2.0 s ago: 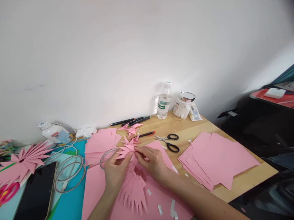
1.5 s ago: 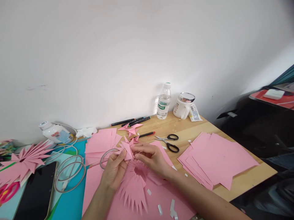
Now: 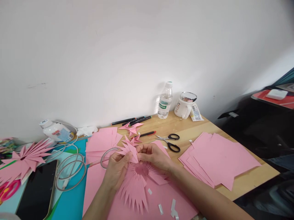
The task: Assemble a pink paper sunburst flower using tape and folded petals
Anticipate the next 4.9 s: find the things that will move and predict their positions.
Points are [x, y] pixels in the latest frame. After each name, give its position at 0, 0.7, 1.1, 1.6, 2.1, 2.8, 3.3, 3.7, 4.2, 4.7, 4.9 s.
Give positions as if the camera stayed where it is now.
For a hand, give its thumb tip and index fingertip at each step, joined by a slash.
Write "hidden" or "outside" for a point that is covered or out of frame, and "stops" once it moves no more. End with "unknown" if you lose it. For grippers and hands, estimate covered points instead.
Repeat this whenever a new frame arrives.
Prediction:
left hand: [135, 154]/[132, 154] [136, 155]/[132, 157] [134, 154]/[131, 151] [136, 155]/[132, 155] [138, 155]/[136, 150] [137, 155]/[136, 152] [137, 153]/[136, 149] [135, 152]/[133, 147] [137, 154]/[133, 158] [137, 154]/[135, 147] [138, 155]/[135, 151]
right hand: [137, 156]/[137, 156] [138, 155]/[139, 152] [136, 153]/[136, 151] [136, 154]/[136, 153] [137, 147]/[138, 152] [139, 145]/[141, 151] [139, 145]/[141, 150] [136, 158]/[135, 145] [136, 161]/[135, 152] [136, 158]/[135, 150] [137, 153]/[138, 149]

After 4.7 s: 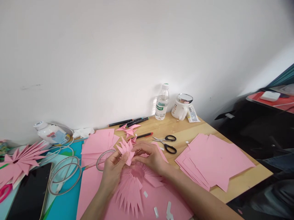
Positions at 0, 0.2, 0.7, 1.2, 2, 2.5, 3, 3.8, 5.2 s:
small fan of folded pink petals: [126, 150] [127, 150] [130, 162] [128, 154] [104, 146] [106, 145] [91, 153] [84, 159] [109, 168]
thin roll of white tape: [106, 159] [106, 159] [106, 159] [106, 159] [106, 159] [106, 159] [106, 159] [116, 145] [116, 143]
left hand: [132, 156]/[131, 149] [134, 157]/[131, 153] [124, 161]/[132, 161] [131, 159]/[127, 157] [116, 148]/[111, 147] [116, 148]/[112, 146] [98, 149]/[99, 147] [95, 150]/[101, 158] [120, 161]/[123, 159]
right hand: [132, 160]/[131, 153] [133, 155]/[134, 151] [138, 156]/[133, 160] [131, 158]/[138, 159] [161, 131]/[155, 125] [135, 143]/[133, 141] [137, 143]/[135, 142] [120, 151]/[118, 152] [121, 157]/[117, 160]

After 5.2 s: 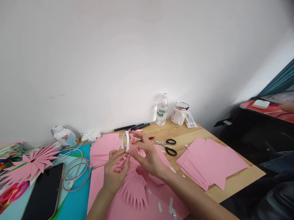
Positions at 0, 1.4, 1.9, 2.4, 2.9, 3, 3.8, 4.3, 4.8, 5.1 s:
small fan of folded pink petals: [119, 163] [115, 161] [115, 161] [116, 161] [117, 161] [117, 162] [114, 158] [120, 162] [117, 158] [119, 157]
thin roll of white tape: [126, 141] [125, 142] [124, 142] [127, 144] [127, 145] [127, 145] [122, 144] [130, 148] [125, 146] [124, 145]
black-handled scissors: [166, 145] [140, 153] [142, 151] [141, 150] [143, 149] [142, 148] [147, 135] [134, 141] [140, 140] [140, 151]
small piece of white tape: hidden hidden hidden hidden hidden hidden [138, 126] [127, 131] [134, 130] [131, 141]
left hand: [128, 158]/[130, 156] [125, 156]/[127, 160] [124, 156]/[123, 167] [126, 157]/[123, 172] [126, 157]/[124, 171] [126, 157]/[127, 167] [120, 154]/[121, 151] [131, 160]/[122, 176] [126, 157]/[127, 153] [125, 155]/[127, 156]
right hand: [130, 152]/[127, 154] [144, 159]/[135, 145] [148, 156]/[139, 146] [148, 154]/[135, 145] [150, 151]/[138, 145] [151, 150]/[138, 143] [153, 139]/[145, 130] [137, 147]/[132, 136] [143, 145]/[138, 134] [147, 156]/[136, 144]

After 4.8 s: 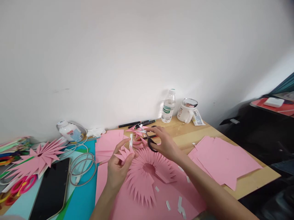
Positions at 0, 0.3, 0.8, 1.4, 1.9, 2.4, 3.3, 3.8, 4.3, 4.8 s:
small fan of folded pink petals: [124, 154] [126, 153] [128, 154] [128, 155] [127, 154] [128, 155] [114, 148] [120, 148] [126, 150] [127, 151]
thin roll of white tape: [131, 142] [130, 141] [130, 142] [130, 142] [132, 143] [131, 143] [120, 150] stops
black-handled scissors: [147, 136] [150, 147] [145, 148] [146, 149] [149, 147] [153, 135] [175, 139] stops
small piece of white tape: hidden hidden hidden hidden [133, 140] [138, 131] [157, 134] [166, 135] [136, 151] [135, 152]
small piece of white tape: [141, 126] [138, 137] hidden hidden hidden hidden hidden hidden [166, 134] [166, 134]
left hand: [134, 153]/[134, 149] [133, 152]/[133, 153] [133, 153]/[134, 160] [134, 153]/[138, 154] [133, 153]/[137, 160] [134, 154]/[136, 160] [122, 146]/[119, 144] [126, 146]/[123, 146] [134, 151]/[130, 150] [136, 152]/[131, 153]
right hand: [150, 142]/[145, 131] [154, 153]/[143, 141] [149, 153]/[138, 142] [150, 151]/[138, 143] [153, 149]/[140, 142] [155, 140]/[145, 132] [168, 134]/[168, 134] [167, 132]/[167, 134] [137, 150]/[140, 153] [137, 150]/[139, 153]

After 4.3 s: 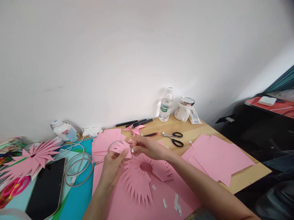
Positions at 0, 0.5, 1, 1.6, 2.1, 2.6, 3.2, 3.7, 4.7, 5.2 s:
small piece of white tape: [133, 150] [132, 151] [131, 150] [130, 148] stops
small piece of white tape: [164, 133] [164, 133] [164, 133] [163, 133] hidden hidden hidden hidden [132, 146] hidden
left hand: [130, 151]/[127, 150] [132, 151]/[128, 153] [133, 152]/[129, 152] [129, 151]/[125, 151] [127, 151]/[124, 151] [126, 151]/[123, 150] [127, 151]/[124, 150] [128, 152]/[123, 149] [124, 149]/[125, 148] [125, 149]/[125, 150]
right hand: [134, 150]/[137, 153] [134, 150]/[136, 153] [130, 152]/[135, 144] [165, 133]/[165, 135] [166, 129]/[165, 131] unknown

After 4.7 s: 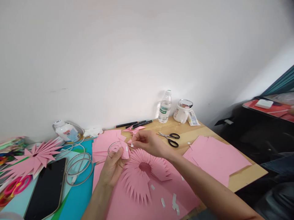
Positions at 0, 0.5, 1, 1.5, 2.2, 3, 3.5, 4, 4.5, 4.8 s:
small fan of folded pink petals: [120, 150] [122, 150] [122, 150] [122, 150] [124, 151] [127, 154] stops
left hand: [124, 149]/[125, 148] [125, 149]/[125, 150] [126, 150]/[125, 152] [124, 151]/[124, 152] [126, 151]/[127, 153] [133, 153]/[133, 151] stops
right hand: [133, 145]/[134, 147] [131, 148]/[134, 141] [131, 147]/[133, 141] [131, 146]/[129, 150] [132, 147]/[130, 152] [138, 149]/[136, 153] stops

